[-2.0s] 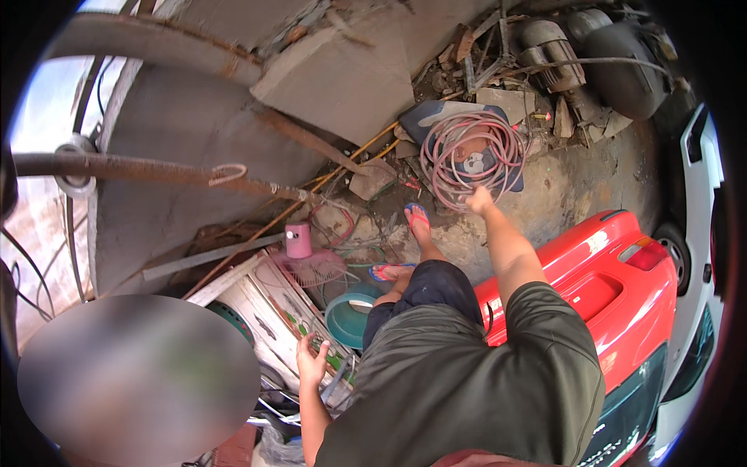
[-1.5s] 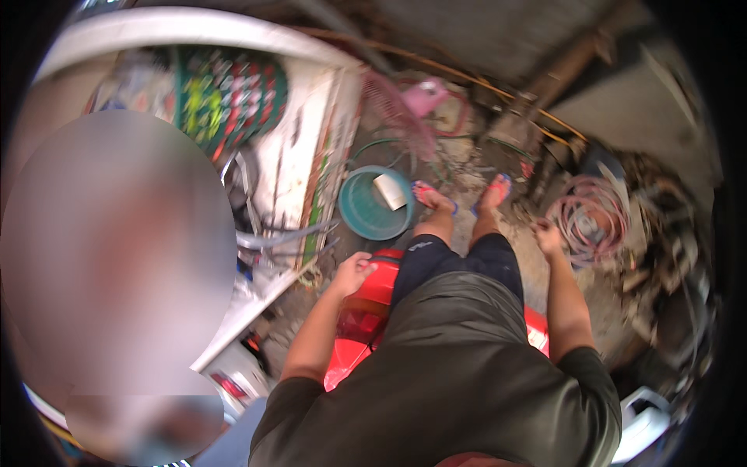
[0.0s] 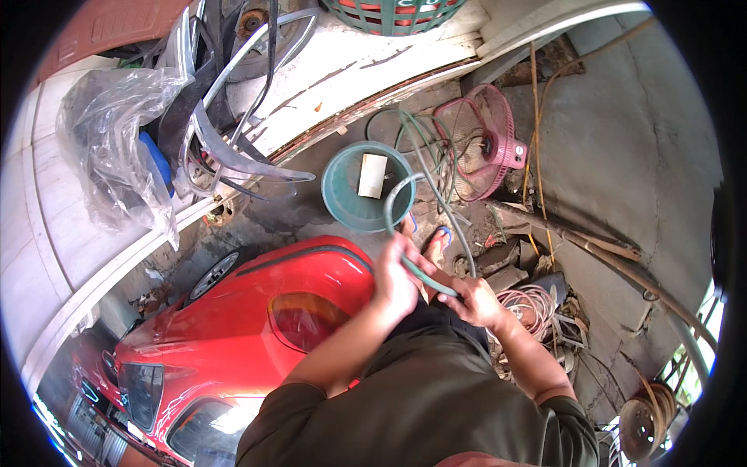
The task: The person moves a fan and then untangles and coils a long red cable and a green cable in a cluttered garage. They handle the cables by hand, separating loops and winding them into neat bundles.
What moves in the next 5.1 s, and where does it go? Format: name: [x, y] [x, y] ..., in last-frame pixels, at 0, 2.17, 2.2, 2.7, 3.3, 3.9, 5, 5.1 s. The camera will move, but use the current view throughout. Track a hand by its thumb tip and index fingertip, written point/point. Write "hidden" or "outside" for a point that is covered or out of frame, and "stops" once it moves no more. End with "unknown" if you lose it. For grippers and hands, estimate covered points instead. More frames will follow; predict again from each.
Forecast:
green hose-like cable: [423, 233] [432, 179] [426, 176] [396, 193] [356, 233] [249, 240] [343, 185] [351, 188]
left hand: [392, 230]/[407, 243] [438, 308]/[461, 288] [435, 309]/[463, 291] [426, 336]/[459, 294] [412, 362]/[416, 309] [187, 380]/[214, 371] [404, 294]/[406, 289] [404, 297]/[408, 279]
right hand: [446, 301]/[450, 288] [479, 343]/[482, 313] [470, 346]/[474, 313] [464, 348]/[471, 329] [433, 350]/[432, 332] [486, 327]/[494, 314] [453, 310]/[463, 294] [418, 344]/[422, 324]

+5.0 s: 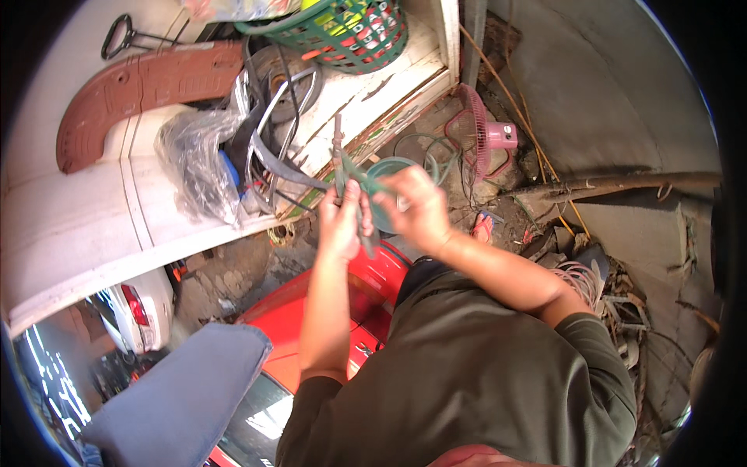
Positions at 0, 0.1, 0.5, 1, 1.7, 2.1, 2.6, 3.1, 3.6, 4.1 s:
green hose-like cable: [364, 187] [372, 186] [214, 214] [316, 248] [311, 220] [420, 180] [378, 182] [378, 186] [140, 244] [335, 212]
left hand: [343, 178]/[356, 187] [346, 182]/[356, 181] [134, 240]/[148, 217] [251, 190]/[250, 192] [261, 188]/[254, 190] [369, 174]/[387, 179] [362, 176]/[368, 167] [357, 191]/[364, 195] [90, 250]/[101, 243] [348, 250]/[342, 254]
right hand: [390, 197]/[388, 179] [367, 223]/[358, 196] [473, 255]/[471, 246] [454, 201]/[460, 206] [553, 197]/[557, 197] [395, 215]/[394, 190] [393, 215]/[386, 187] [391, 258]/[397, 246] [502, 266]/[505, 252] [420, 174]/[430, 171]

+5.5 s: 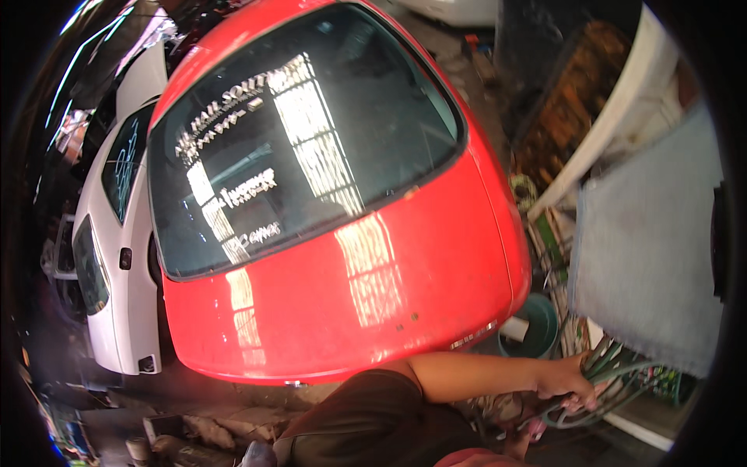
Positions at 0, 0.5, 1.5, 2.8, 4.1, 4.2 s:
green hose-like cable: [601, 385] [588, 371] [620, 363] [608, 373] [584, 426] [600, 400]
left hand: [585, 405]/[588, 390] [518, 414]/[528, 391] [592, 413]/[603, 383] [622, 410]/[623, 392] [620, 408]/[617, 411] [628, 388]/[623, 394]
right hand: [512, 418]/[512, 414] [546, 375]/[544, 378] [580, 455]/[587, 453] [567, 424]/[586, 419] [533, 450]/[561, 446] [537, 452]/[563, 441]

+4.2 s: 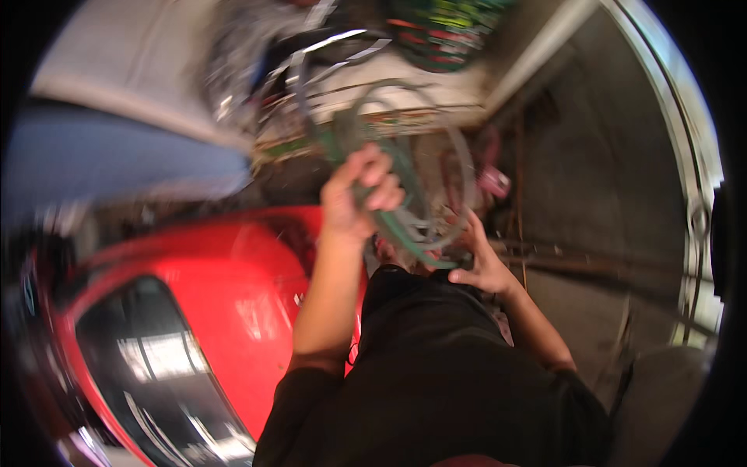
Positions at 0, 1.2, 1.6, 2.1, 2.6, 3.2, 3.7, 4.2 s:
green hose-like cable: [403, 181] [441, 145] [389, 188] [312, 165] [196, 18] [366, 86] [410, 109] [441, 150]
left hand: [374, 153]/[386, 159] [463, 232]/[443, 206] [407, 221]/[390, 205] [277, 100]/[293, 106] [130, 0]/outside [338, 56]/[365, 33] [365, 100]/[378, 72] [416, 138]/[419, 135]
right hand: [464, 265]/[475, 205] [432, 125]/[417, 132] [417, 153]/[393, 168] [443, 275]/[440, 276] [492, 278]/[493, 286] [440, 190]/[432, 187] [454, 217]/[453, 205] [430, 171]/[426, 155]

